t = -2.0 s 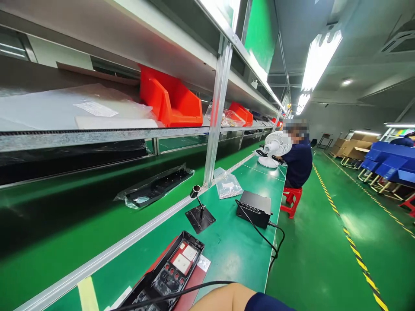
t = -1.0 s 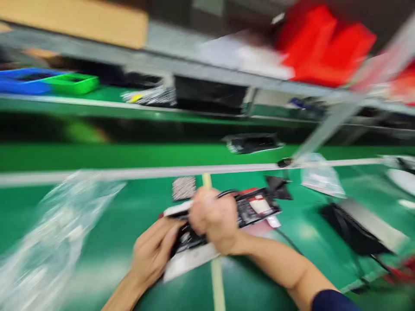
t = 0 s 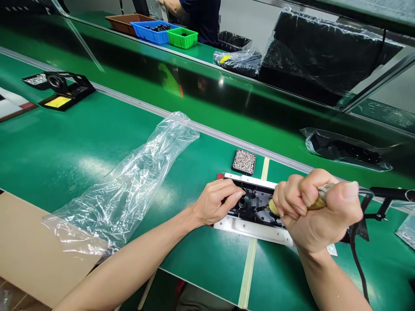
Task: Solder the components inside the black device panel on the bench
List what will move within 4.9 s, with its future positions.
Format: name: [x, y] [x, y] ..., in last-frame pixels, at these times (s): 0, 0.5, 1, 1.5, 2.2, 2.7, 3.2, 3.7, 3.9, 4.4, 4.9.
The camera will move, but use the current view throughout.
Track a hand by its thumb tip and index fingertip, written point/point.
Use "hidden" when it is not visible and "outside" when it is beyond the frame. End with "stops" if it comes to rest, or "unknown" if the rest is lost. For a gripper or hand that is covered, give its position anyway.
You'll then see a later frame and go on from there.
right hand: [350, 172]/[310, 206] [346, 172]/[310, 208] [345, 172]/[309, 209] [342, 173]/[309, 208] [347, 174]/[309, 208] [345, 175]/[310, 209] [344, 174]/[308, 210] [342, 175]/[308, 209] [343, 175]/[309, 209] stops

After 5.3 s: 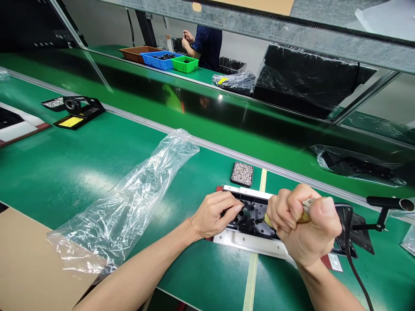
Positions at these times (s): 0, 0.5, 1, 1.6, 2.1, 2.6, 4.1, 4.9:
yellow-handled soldering iron: [302, 216] [302, 216] [302, 214] [309, 208] [310, 210] [312, 212] [304, 215] [303, 218]
right hand: [318, 187]/[299, 221] [319, 189]/[300, 221] [322, 191]/[298, 220] [311, 196]/[290, 219] unknown

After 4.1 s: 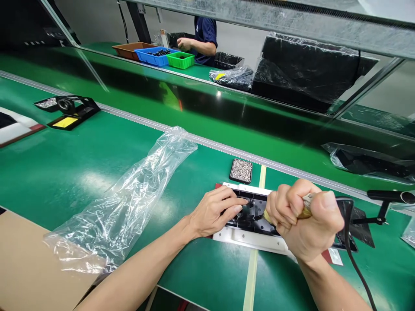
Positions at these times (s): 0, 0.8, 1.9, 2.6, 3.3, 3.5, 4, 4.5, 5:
right hand: [322, 183]/[299, 216] [319, 186]/[299, 220] [324, 187]/[300, 221] [322, 187]/[300, 220] [327, 187]/[303, 221] [326, 188]/[302, 221] [325, 189]/[303, 222] [328, 190]/[302, 223] [323, 190]/[300, 221]

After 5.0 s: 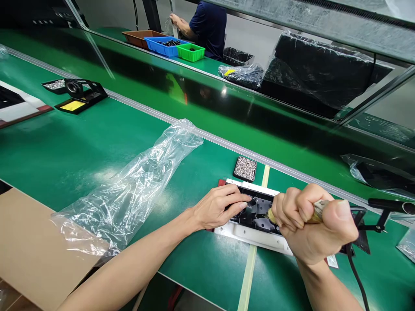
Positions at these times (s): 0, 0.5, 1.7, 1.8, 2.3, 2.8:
right hand: [338, 191]/[308, 221] [335, 192]/[305, 221] [334, 190]/[306, 222] [334, 190]/[306, 222] [331, 185]/[304, 218] [331, 183]/[304, 216]

